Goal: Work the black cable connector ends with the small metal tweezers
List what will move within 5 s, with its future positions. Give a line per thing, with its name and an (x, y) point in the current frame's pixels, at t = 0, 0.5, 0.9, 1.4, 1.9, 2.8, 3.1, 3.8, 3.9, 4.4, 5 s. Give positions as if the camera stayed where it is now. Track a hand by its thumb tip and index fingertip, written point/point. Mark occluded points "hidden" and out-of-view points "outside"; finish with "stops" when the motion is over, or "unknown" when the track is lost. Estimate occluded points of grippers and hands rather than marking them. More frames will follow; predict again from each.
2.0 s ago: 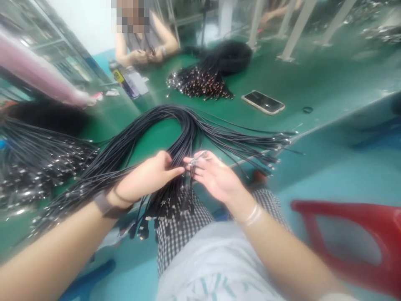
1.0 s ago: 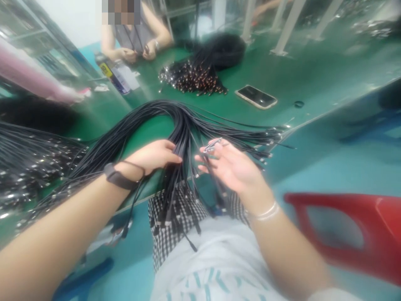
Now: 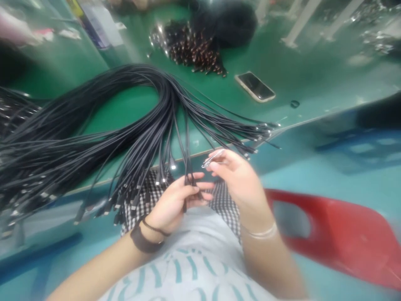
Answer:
small metal tweezers: (211, 159) (212, 170) (207, 176) (213, 178) (214, 180) (217, 180) (215, 181) (214, 180) (214, 179) (214, 175) (208, 177)
small bunch of black cables: (189, 171) (190, 178) (190, 179) (195, 179) (196, 179) (195, 180) (194, 180) (194, 181) (194, 181) (191, 180) (190, 180)
left hand: (200, 186)/(205, 177) (203, 197)/(209, 184) (207, 194)/(205, 192) (207, 191)/(209, 195) (208, 192)/(210, 195) (212, 194)/(211, 190) (211, 196)/(205, 192) (211, 195)/(206, 193) (210, 196)/(206, 194) (201, 187)/(204, 189) (203, 189)/(199, 191)
right hand: (209, 164)/(211, 159) (210, 175)/(211, 170) (205, 180)/(207, 175) (212, 179)/(214, 177) (212, 177)/(214, 177) (214, 180)/(218, 178) (211, 182)/(214, 180) (210, 178)/(213, 178) (210, 180)/(212, 178) (209, 182)/(210, 175) (203, 177)/(207, 175)

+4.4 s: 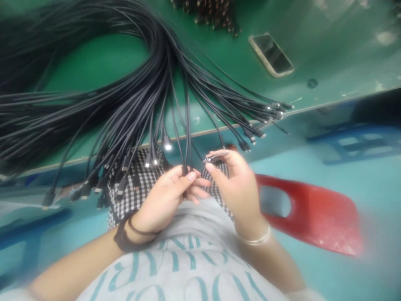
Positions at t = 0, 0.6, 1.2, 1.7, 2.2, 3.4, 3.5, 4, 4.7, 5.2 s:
small metal tweezers: (215, 158) (208, 160) (207, 161) (206, 161) (208, 161) (209, 158) (208, 158) (208, 158) (211, 167) (207, 165)
left hand: (198, 172)/(201, 174) (201, 173)/(196, 175) (200, 173)/(196, 177) (200, 174)/(195, 178) (200, 173)/(195, 178) (197, 170)/(202, 174) (197, 170)/(202, 174) (199, 172)/(204, 176) (201, 183)/(204, 186) (199, 181)/(200, 185)
right hand: (209, 166)/(210, 158) (202, 160)/(206, 158) (201, 160)/(205, 161) (200, 161)/(203, 161) (202, 158)/(205, 159) (204, 156)/(206, 159) (203, 156)/(206, 159) (203, 158)/(205, 158) (204, 168)/(209, 166) (200, 167)/(204, 165)

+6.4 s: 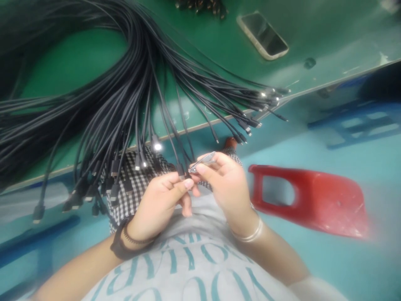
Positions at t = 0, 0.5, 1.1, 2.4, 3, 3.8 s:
small metal tweezers: (202, 162) (203, 164) (204, 163) (201, 165) (200, 166) (221, 149)
left hand: (194, 180)/(197, 189) (195, 180)/(197, 190) (197, 180)/(199, 182) (199, 184)/(187, 185) (199, 185)/(185, 184) (178, 163)/(188, 168)
right hand: (195, 165)/(199, 164) (197, 163)/(201, 164) (199, 162)/(201, 161) (195, 168)/(199, 164) (192, 167)/(199, 167) (209, 156)/(214, 151)

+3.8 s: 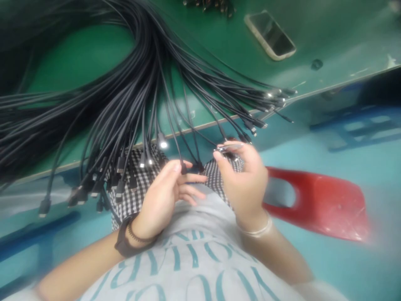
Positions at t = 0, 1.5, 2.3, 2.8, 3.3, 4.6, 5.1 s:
small metal tweezers: (227, 149) (199, 149) (199, 150) (198, 149) (199, 148) (182, 115) (177, 106)
left hand: (184, 161)/(192, 166) (187, 164)/(192, 164) (191, 165)/(181, 165) (193, 165)/(182, 165) (192, 165)/(182, 165) (166, 136)/(176, 137) (169, 131)/(179, 138)
right hand: (215, 155)/(220, 151) (195, 148)/(197, 147) (192, 150)/(197, 147) (192, 149)/(197, 146) (192, 147)/(196, 147) (181, 120)/(183, 114) (171, 105)/(176, 105)

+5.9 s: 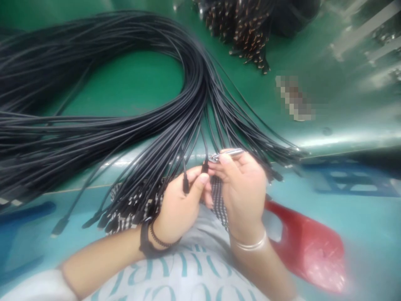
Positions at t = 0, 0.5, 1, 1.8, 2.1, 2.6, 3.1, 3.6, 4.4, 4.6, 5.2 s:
small metal tweezers: (225, 156) (226, 160) (226, 162) (227, 162) (226, 164) (227, 160) (223, 156) (224, 156) (227, 155) (228, 155) (233, 155)
black cable with connector: (205, 166) (207, 167) (209, 167) (210, 168) (210, 168) (211, 168) (212, 168) (210, 169) (211, 166) stops
left hand: (208, 175)/(212, 185) (208, 173)/(216, 183) (210, 173)/(217, 184) (211, 173)/(216, 184) (208, 174)/(214, 186) (209, 175)/(216, 185) (210, 173)/(220, 183) (210, 171)/(217, 174) (218, 176)/(215, 176) stops
right hand: (222, 152)/(222, 154) (216, 163)/(222, 155) (218, 164)/(220, 158) (220, 165)/(223, 158) (217, 168)/(222, 158) (221, 160)/(224, 156) (217, 159)/(218, 156) (220, 158)/(220, 156) (224, 156)/(224, 157) (224, 156)/(224, 157) (229, 157)/(230, 156)

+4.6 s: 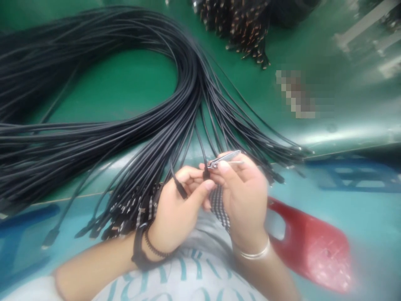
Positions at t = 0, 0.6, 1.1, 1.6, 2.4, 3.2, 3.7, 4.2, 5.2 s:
small metal tweezers: (224, 159) (229, 159) (238, 177) (233, 184) (233, 198) (225, 195) (228, 198) (222, 198) (237, 199)
black cable with connector: (206, 172) (208, 173) (215, 187) hidden hidden hidden hidden hidden hidden
black cable with connector: (181, 189) (183, 189) (178, 194) (186, 192) (204, 203) (204, 197) (200, 201) (201, 199) hidden
left hand: (214, 181)/(213, 181) (217, 182)/(213, 182) (199, 208)/(197, 209) (185, 199)/(191, 189) (210, 211)/(219, 212) (207, 204)/(213, 218) (215, 211)/(199, 212) (215, 208)/(195, 214) (188, 193)/(196, 195)
right hand: (220, 161)/(220, 161) (225, 161)/(226, 161) (226, 187)/(232, 173) (225, 187)/(226, 177) (228, 201)/(231, 192) (220, 194)/(222, 190) (224, 200)/(228, 192) (215, 200)/(220, 194) (224, 206)/(234, 192)

